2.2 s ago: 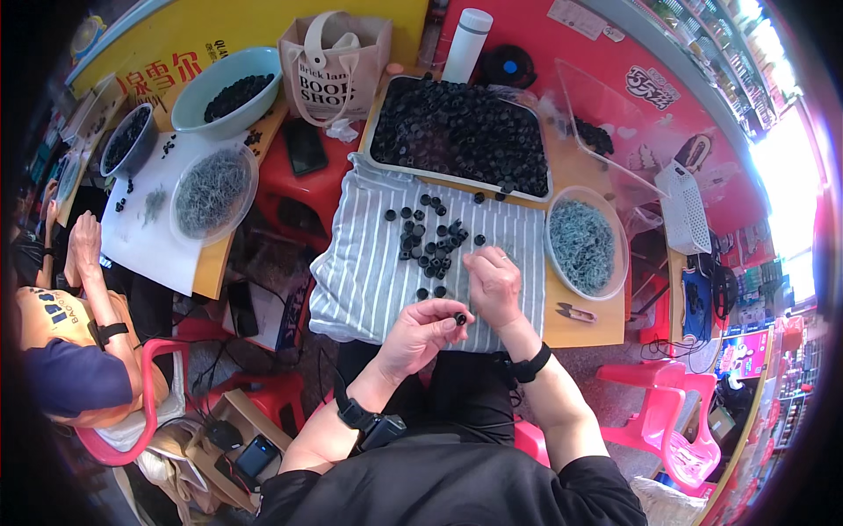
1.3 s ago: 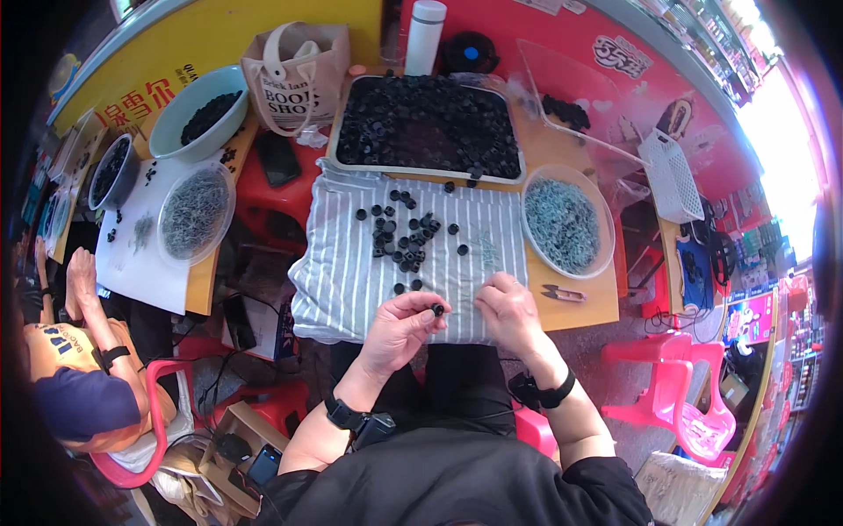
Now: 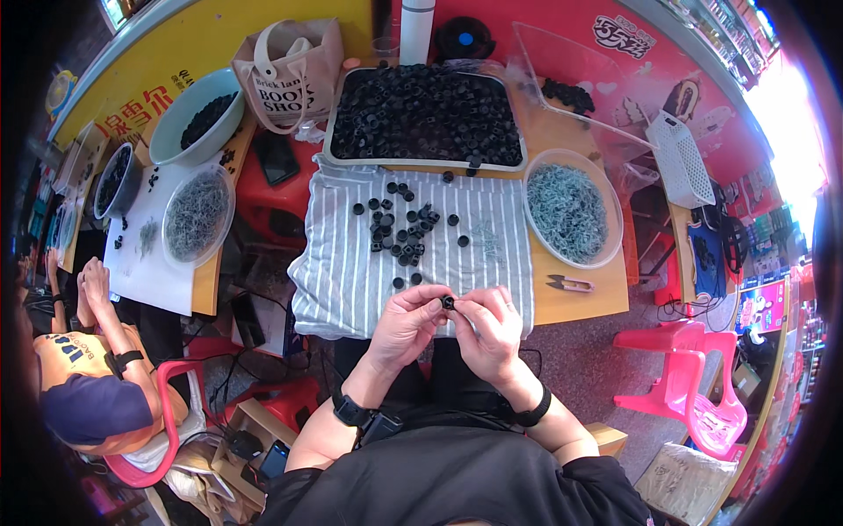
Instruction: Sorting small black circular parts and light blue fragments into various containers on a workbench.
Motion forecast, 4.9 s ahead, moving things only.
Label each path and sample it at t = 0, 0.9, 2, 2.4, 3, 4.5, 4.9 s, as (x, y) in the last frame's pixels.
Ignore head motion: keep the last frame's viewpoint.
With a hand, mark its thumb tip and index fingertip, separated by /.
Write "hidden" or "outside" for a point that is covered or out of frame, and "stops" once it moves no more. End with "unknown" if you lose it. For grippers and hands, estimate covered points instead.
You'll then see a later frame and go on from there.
left hand: (435, 302)/(445, 289) (434, 302)/(445, 289) (433, 300)/(446, 293) (434, 301)/(446, 294) (439, 309)/(450, 293) (458, 311)/(470, 300) (460, 312)/(472, 306)
right hand: (458, 313)/(459, 305) (458, 315)/(461, 309) (460, 325)/(449, 312) (454, 326)/(447, 313) (447, 312)/(454, 302) (461, 246)/(459, 238) (428, 252)/(421, 241)

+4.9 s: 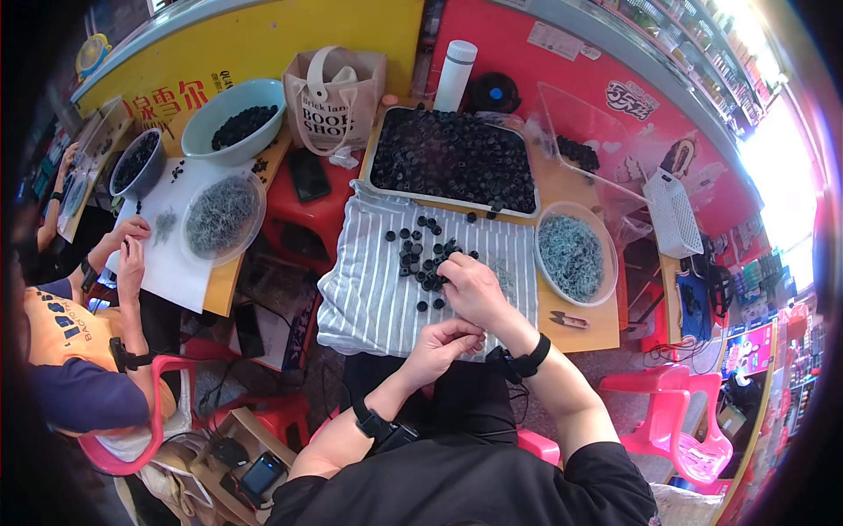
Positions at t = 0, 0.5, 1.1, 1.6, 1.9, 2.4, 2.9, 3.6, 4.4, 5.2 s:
left hand: (471, 338)/(482, 334) (466, 338)/(477, 333) (462, 329)/(467, 315) (457, 337)/(460, 328) (464, 346)/(469, 337) (466, 346)/(471, 337) (467, 345)/(473, 338) (468, 345)/(474, 338) (468, 346)/(474, 337) (458, 340)/(463, 327)
right hand: (447, 283)/(442, 273) (487, 287)/(485, 274) (477, 335)/(479, 321) (486, 306)/(488, 303) (481, 299)/(478, 296) (477, 289)/(468, 286) (477, 271)/(474, 266) (475, 276)/(472, 274) (469, 284)/(464, 279) (505, 328)/(509, 312)

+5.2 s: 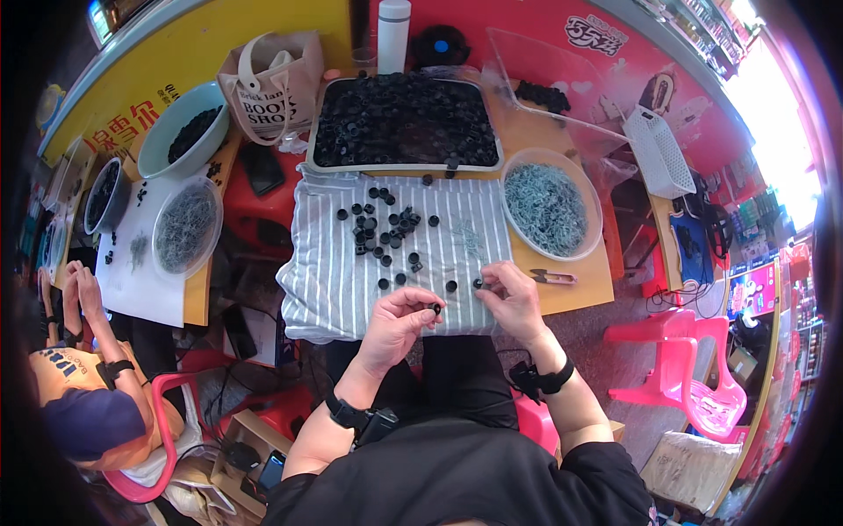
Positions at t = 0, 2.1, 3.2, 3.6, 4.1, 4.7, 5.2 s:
small black round part: (436, 309) (431, 302) (430, 302) (429, 300) (429, 299) (449, 293) hidden
right hand: (482, 294)/(484, 276) (442, 311)/(440, 304) (435, 312)/(439, 305) (427, 307)/(435, 299) (430, 304)/(436, 292) (446, 292)/(450, 282) (535, 137)/(538, 128)

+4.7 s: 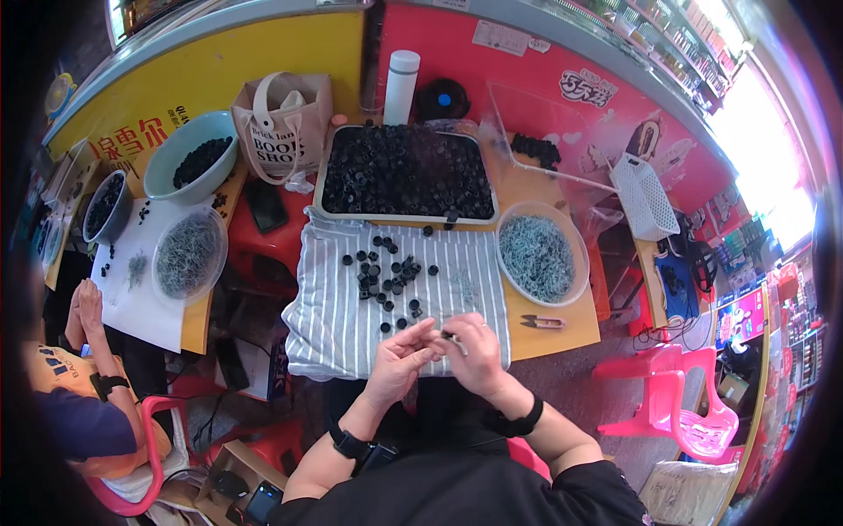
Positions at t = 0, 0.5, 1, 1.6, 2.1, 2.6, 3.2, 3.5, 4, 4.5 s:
left hand: (429, 351)/(433, 322) (430, 351)/(437, 331) outside unknown
right hand: (443, 335)/(448, 325) (529, 193)/(532, 184) (455, 324)/(453, 309) (451, 337)/(449, 318) (453, 335)/(456, 321) (410, 298)/(413, 289) (472, 325)/(478, 323) (475, 305)/(474, 298) (472, 304)/(468, 296) (474, 307)/(470, 305)

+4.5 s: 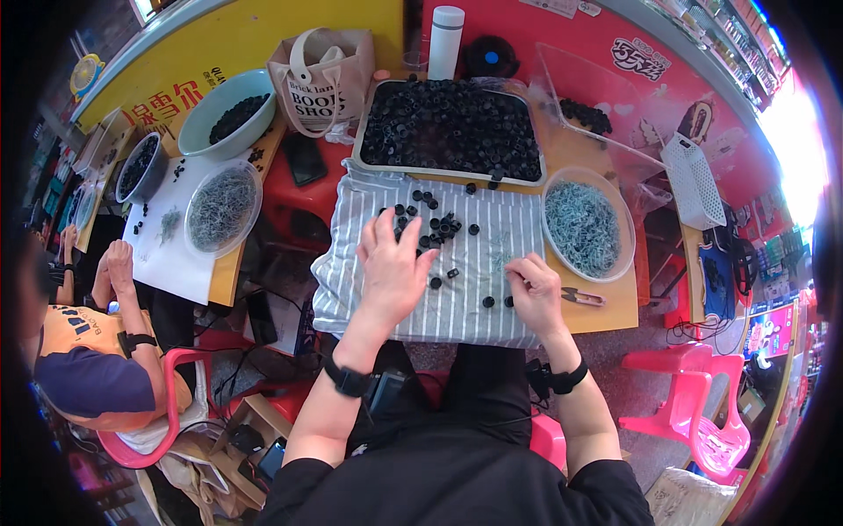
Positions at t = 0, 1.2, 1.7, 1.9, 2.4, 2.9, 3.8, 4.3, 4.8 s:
left hand: (426, 255)/(418, 229) (494, 270)/(497, 267) (494, 267)/(494, 269) (495, 261)/(496, 272) (490, 253)/(493, 264) (492, 259)/(493, 264) (466, 300)/(466, 295) (441, 257)/(432, 252) (466, 288)/(465, 278)
right hand: (513, 274)/(510, 271) (503, 276)/(510, 260) (513, 273)/(513, 264) (512, 274)/(510, 265) (509, 263)/(511, 252) (501, 259)/(502, 264) (507, 275)/(510, 274) (517, 273)/(517, 272) (488, 290)/(492, 285)

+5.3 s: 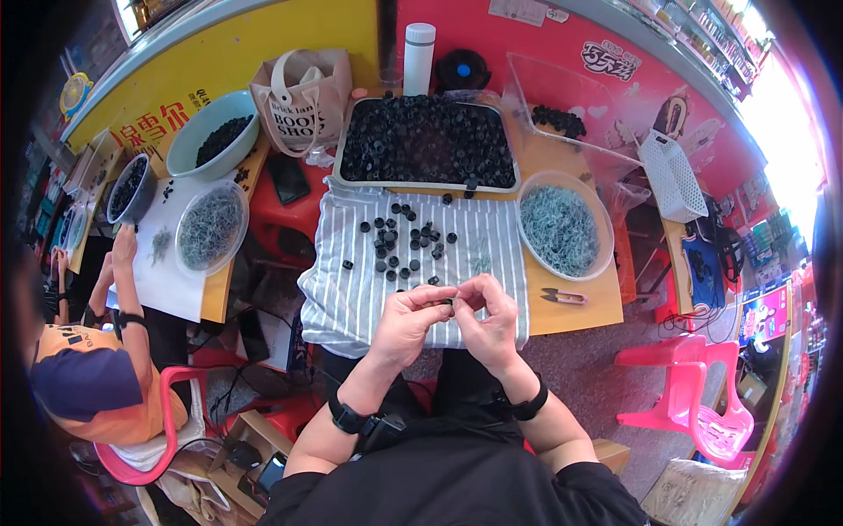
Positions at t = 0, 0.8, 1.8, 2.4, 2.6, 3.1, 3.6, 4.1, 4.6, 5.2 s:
small black round part: (445, 302) (452, 306) (456, 307) (502, 295) (503, 296) (471, 305) (458, 319) (451, 319) stops
left hand: (448, 306)/(455, 290) (448, 311)/(455, 295) (447, 302)/(451, 288) (431, 294)/(433, 276) (437, 307)/(445, 286) (453, 315)/(455, 298) (447, 326)/(447, 306) (448, 327)/(448, 308) (442, 325)/(448, 307) (435, 319)/(442, 303)
right hand: (459, 300)/(462, 295) (463, 313)/(462, 304) (455, 316)/(458, 302) (505, 300)/(508, 292) (505, 303)/(510, 293) (475, 315)/(475, 307) (456, 325)/(463, 317) stops

